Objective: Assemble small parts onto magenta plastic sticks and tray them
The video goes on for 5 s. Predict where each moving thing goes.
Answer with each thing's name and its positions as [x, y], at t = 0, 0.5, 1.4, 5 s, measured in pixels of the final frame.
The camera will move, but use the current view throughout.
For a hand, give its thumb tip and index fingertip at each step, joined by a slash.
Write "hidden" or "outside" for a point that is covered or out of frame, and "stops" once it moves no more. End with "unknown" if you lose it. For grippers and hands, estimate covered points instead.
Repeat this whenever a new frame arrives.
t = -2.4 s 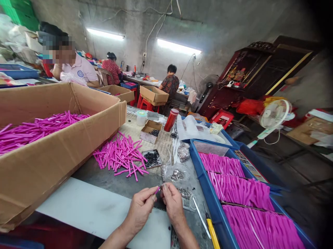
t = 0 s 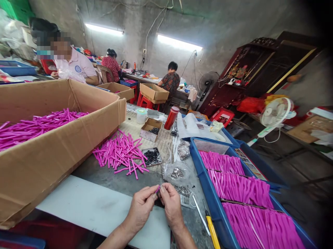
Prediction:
left hand: [157, 193]/[162, 188] [157, 194]/[162, 189] [157, 192]/[163, 186] [101, 192]/[108, 191]
right hand: [160, 187]/[160, 193] [160, 188]/[160, 193] [160, 186]/[159, 191] [141, 198]/[142, 198]

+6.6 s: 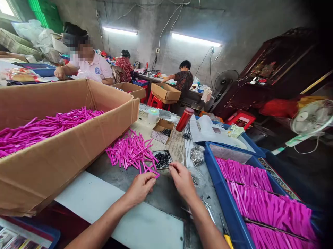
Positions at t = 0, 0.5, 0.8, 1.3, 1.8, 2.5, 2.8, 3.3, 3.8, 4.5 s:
magenta plastic stick: [155, 178] [154, 175] [154, 175] [153, 174] [152, 175] [153, 175] [153, 175] [150, 186] stops
small black plastic part: hidden hidden hidden [167, 160] [162, 164] [158, 171] [157, 171] [157, 172] hidden hidden
left hand: [156, 181]/[157, 185] [155, 177]/[156, 180] [154, 178]/[157, 181] [155, 175]/[154, 180] [156, 175]/[154, 180] [157, 178]/[157, 178] [157, 178]/[157, 179] [157, 178]/[156, 181] stops
right hand: [170, 167]/[167, 168] [167, 164]/[164, 167] [168, 164]/[165, 167] [168, 159]/[168, 162] [162, 166]/[163, 162] [160, 170]/[161, 167] stops

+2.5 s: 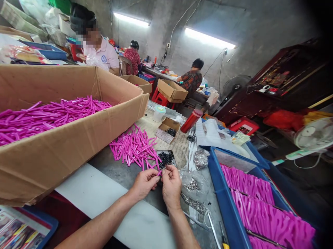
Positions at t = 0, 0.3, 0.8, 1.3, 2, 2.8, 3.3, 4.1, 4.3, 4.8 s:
magenta plastic stick: [157, 175] [157, 175] [154, 186] [154, 187] [154, 187] [154, 187] [154, 187] [158, 178] [158, 177] [164, 183]
left hand: [161, 178]/[161, 178] [161, 179]/[161, 179] [162, 179]/[160, 182] [163, 178]/[159, 185] [163, 179]/[159, 184] [164, 180]/[159, 185] [165, 180]/[160, 186] [163, 181]/[161, 183] [161, 181]/[163, 177] [163, 187]/[169, 182]

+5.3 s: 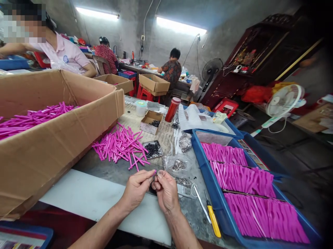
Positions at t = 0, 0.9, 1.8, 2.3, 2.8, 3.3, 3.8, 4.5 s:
right hand: [159, 174]/[159, 176] [160, 176]/[158, 178] [161, 175]/[158, 179] [161, 176]/[160, 178] [161, 175]/[161, 178] [163, 176]/[160, 180] stops

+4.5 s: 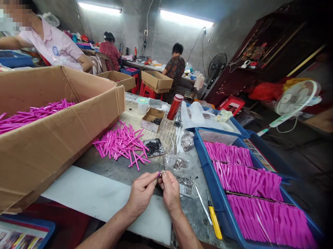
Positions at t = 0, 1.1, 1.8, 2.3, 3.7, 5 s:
magenta plastic stick: [159, 175] [159, 175] [159, 176] [166, 171] [172, 158] [168, 157]
left hand: [156, 180]/[163, 174] [156, 182]/[163, 175] [159, 181]/[164, 175] [164, 175]/[171, 170] [170, 162]/[175, 157] [168, 159]/[171, 156]
right hand: [163, 173]/[161, 181] [163, 175]/[161, 182] [162, 176]/[161, 177] [170, 170]/[167, 176] [176, 158]/[174, 164] [178, 162]/[176, 166]

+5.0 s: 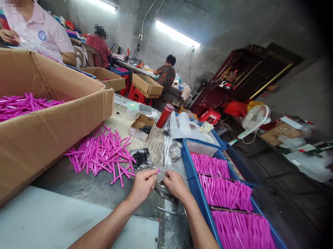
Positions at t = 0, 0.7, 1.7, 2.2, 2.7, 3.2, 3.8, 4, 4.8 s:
magenta plastic stick: [157, 172] [160, 175] [163, 177] stops
left hand: [157, 176]/[161, 171] [160, 180]/[164, 176] stops

